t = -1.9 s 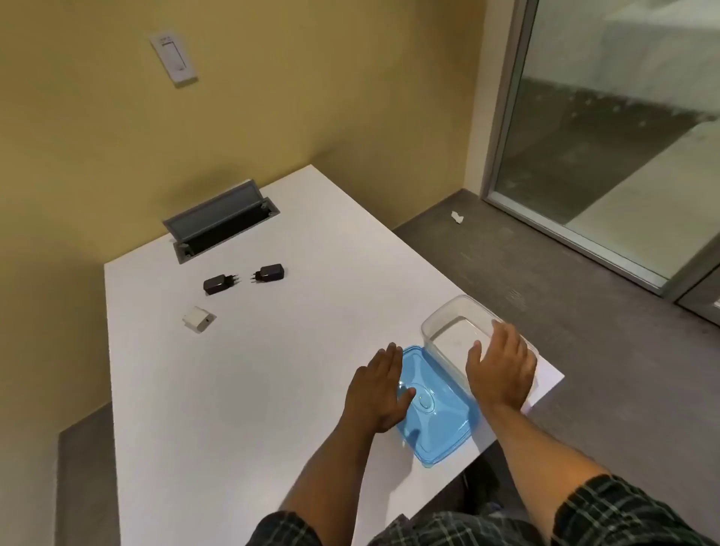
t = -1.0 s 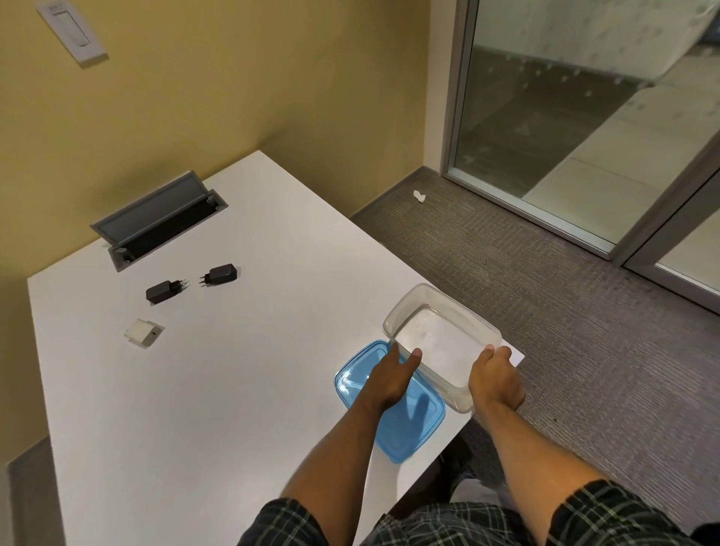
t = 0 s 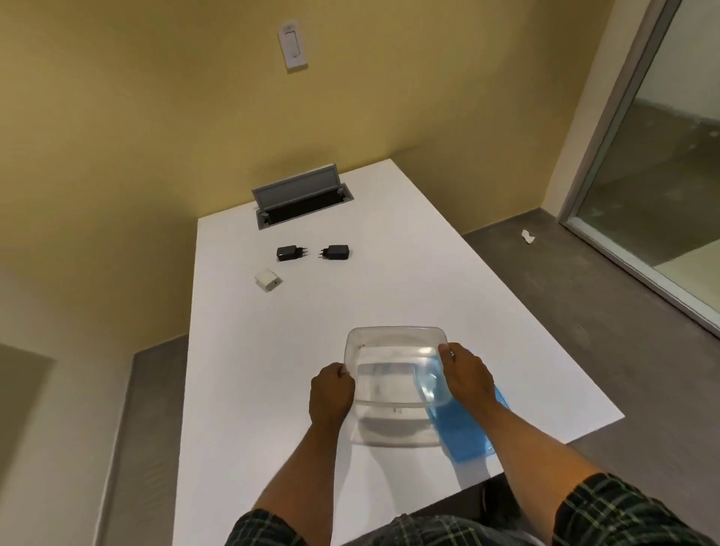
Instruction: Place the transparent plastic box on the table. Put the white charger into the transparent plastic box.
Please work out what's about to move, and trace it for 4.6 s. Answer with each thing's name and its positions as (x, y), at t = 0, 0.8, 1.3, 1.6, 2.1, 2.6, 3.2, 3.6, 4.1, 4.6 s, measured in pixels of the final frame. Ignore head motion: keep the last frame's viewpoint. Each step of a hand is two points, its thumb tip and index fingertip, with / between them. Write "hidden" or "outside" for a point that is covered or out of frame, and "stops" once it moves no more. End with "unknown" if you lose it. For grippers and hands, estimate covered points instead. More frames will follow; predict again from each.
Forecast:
transparent plastic box: (396, 373) (363, 415) (365, 412) (370, 420) stops
white charger: (268, 280) (268, 280) (268, 280) (268, 280) (268, 280) (268, 280) (268, 280) (268, 280) (263, 280) (283, 290)
left hand: (338, 381)/(344, 391) (305, 443)/(311, 448) (308, 424)/(295, 417) (301, 405)/(278, 389) (292, 372)/(269, 351) (278, 349)/(258, 331) (274, 334)/(257, 320) stops
right hand: (444, 346)/(442, 358) (396, 378)/(399, 367) (394, 370)/(402, 365) (385, 357)/(393, 343) (354, 344)/(357, 325) (318, 322)/(322, 304) (292, 312)/(293, 285) (273, 291)/(274, 270) (264, 284)/(265, 270) (273, 298)/(284, 280)

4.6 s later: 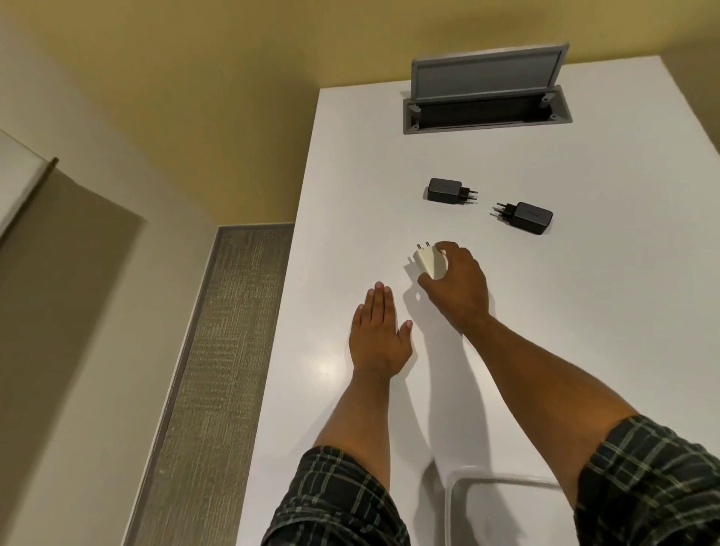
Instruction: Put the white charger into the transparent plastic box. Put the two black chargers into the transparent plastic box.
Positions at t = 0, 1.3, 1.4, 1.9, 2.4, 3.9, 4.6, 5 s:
white charger: (431, 261) (520, 531) (515, 530) (481, 514) (474, 513) (478, 517) (485, 533) (485, 533)
left hand: (405, 324)/(383, 292) outside/(394, 487) (420, 540)/(392, 481) (416, 523)/(387, 464) (416, 524)/(386, 465) (416, 526)/(386, 470) (405, 410)/(386, 370) (409, 348)/(395, 320)
right hand: (418, 275)/(440, 249) outside/(525, 512) outside/(519, 513) outside/(499, 515) outside/(496, 500) outside/(496, 516) (470, 386)/(474, 377) (467, 292)/(473, 267)

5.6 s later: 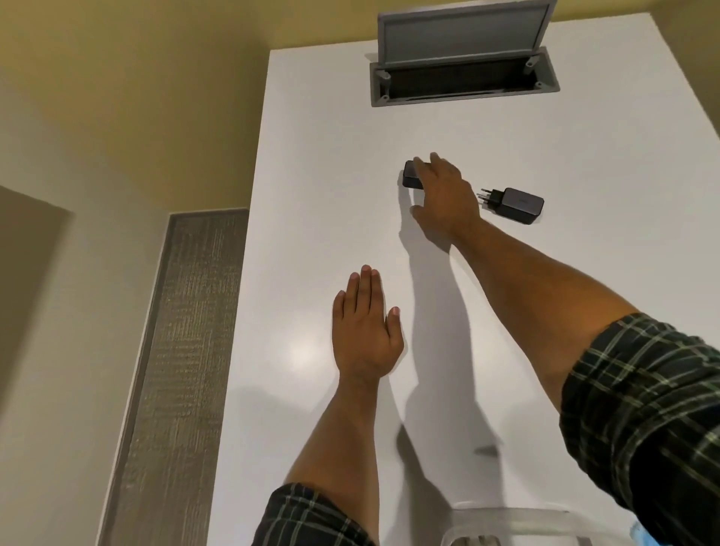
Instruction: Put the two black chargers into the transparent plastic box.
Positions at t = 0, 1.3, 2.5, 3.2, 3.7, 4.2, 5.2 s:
black charger: (415, 175) (471, 296) outside outside outside outside outside
left hand: (389, 309)/(370, 276) (395, 388)/(374, 348) (405, 538)/(368, 483) (407, 536)/(369, 480) (405, 536)/(368, 481) (405, 536)/(369, 480) (403, 517)/(373, 463)
right hand: (418, 208)/(423, 159) (479, 310)/(498, 268) outside outside outside outside outside

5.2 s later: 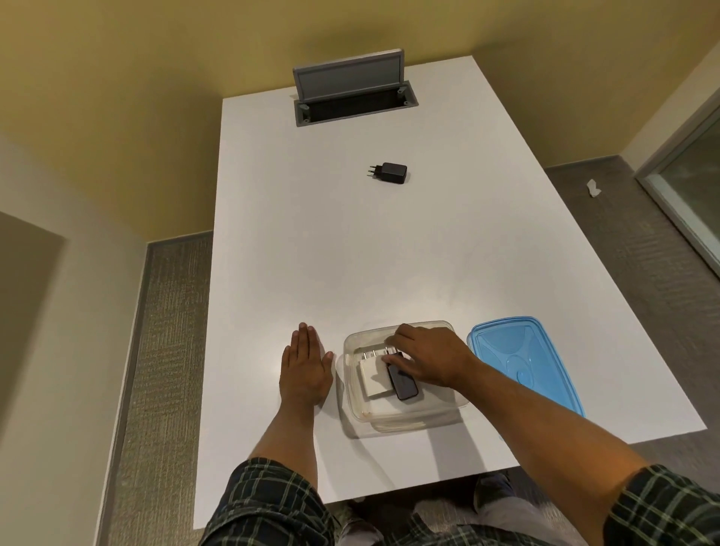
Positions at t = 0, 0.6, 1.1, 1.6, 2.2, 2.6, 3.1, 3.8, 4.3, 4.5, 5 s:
black charger: (391, 172) (391, 172) (391, 172) (387, 171) (384, 191) (401, 214) (401, 250) (415, 344) (417, 362) stops
left hand: (327, 350)/(308, 325) (345, 299)/(333, 276) (354, 274)/(346, 251) (351, 248)/(344, 229) (351, 249)/(343, 231) (352, 257)/(344, 239) (335, 304)/(323, 280) (330, 368)/(320, 339) (336, 374)/(322, 343) (337, 376)/(324, 345) (332, 374)/(325, 350)
right hand: (387, 357)/(390, 343) (407, 277)/(406, 257) (402, 251)/(402, 229) (391, 194)/(391, 168) (395, 198)/(391, 185) (402, 223)/(400, 209) (398, 267)/(400, 244) (413, 358)/(415, 338) (414, 376)/(420, 356) (420, 371)/(419, 347) (422, 364)/(419, 349)

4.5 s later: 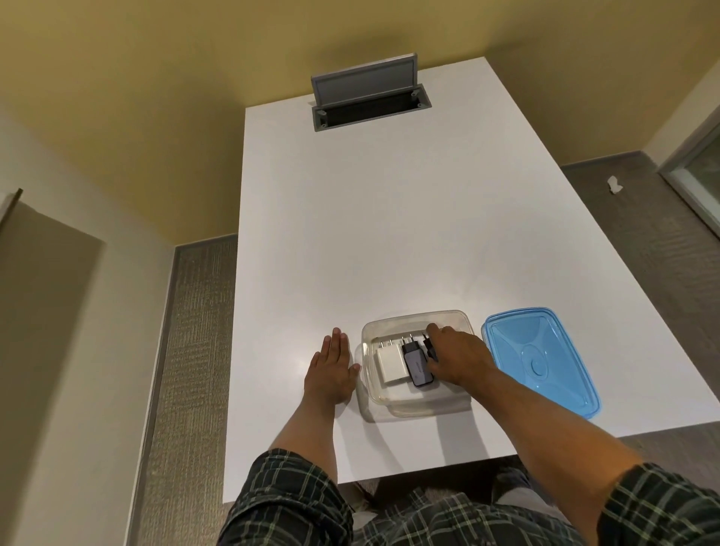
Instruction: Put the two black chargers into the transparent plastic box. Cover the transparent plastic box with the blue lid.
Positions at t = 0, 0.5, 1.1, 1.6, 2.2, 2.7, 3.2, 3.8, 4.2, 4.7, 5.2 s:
blue plastic lid: (539, 366) (539, 366) (539, 366) (539, 368) (541, 358) (540, 292) (457, 262) (420, 314) (422, 343) (421, 350) (421, 352)
black charger: (432, 349) (432, 349) (447, 363) (447, 363) (447, 363) (447, 363) (447, 363) (447, 363) (447, 363) hidden hidden
left hand: (355, 363)/(343, 335) (351, 361)/(344, 339) (406, 324)/(411, 313) (496, 367)/(490, 355) (527, 357)/(509, 321) (530, 270)/(505, 266) (415, 251)/(419, 252) (360, 321)/(367, 307) (365, 345)/(367, 347) (369, 355)/(359, 332) (380, 371)/(360, 324)
right hand: (435, 358)/(434, 336) (437, 352)/(433, 338) (510, 315)/(508, 310) (576, 370)/(581, 360) (589, 368)/(587, 361) (583, 299)/(589, 286) (497, 293)/(495, 277) (470, 305)/(469, 303) (466, 342)/(477, 330) (467, 356)/(472, 324) (466, 361)/(458, 313)

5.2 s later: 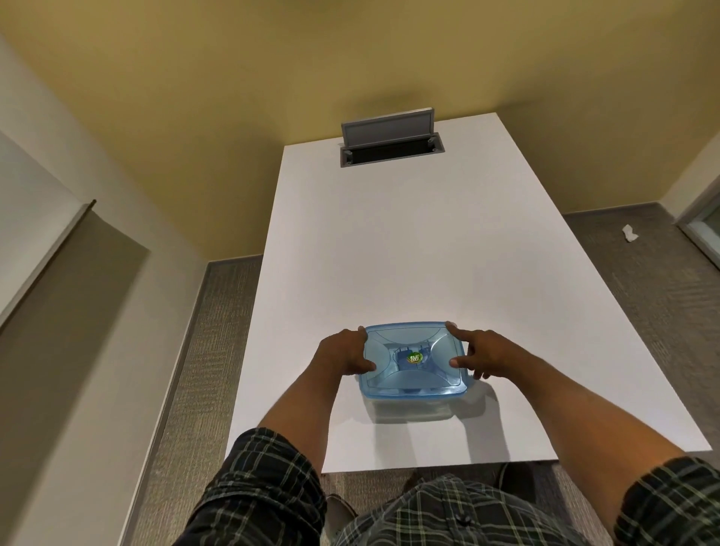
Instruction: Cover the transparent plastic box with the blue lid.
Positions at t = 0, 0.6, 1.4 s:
left hand: (373, 368)/(360, 328) (367, 395)/(354, 348) (376, 395)/(357, 332)
right hand: (451, 367)/(448, 325) (454, 390)/(446, 315) (460, 387)/(440, 323)

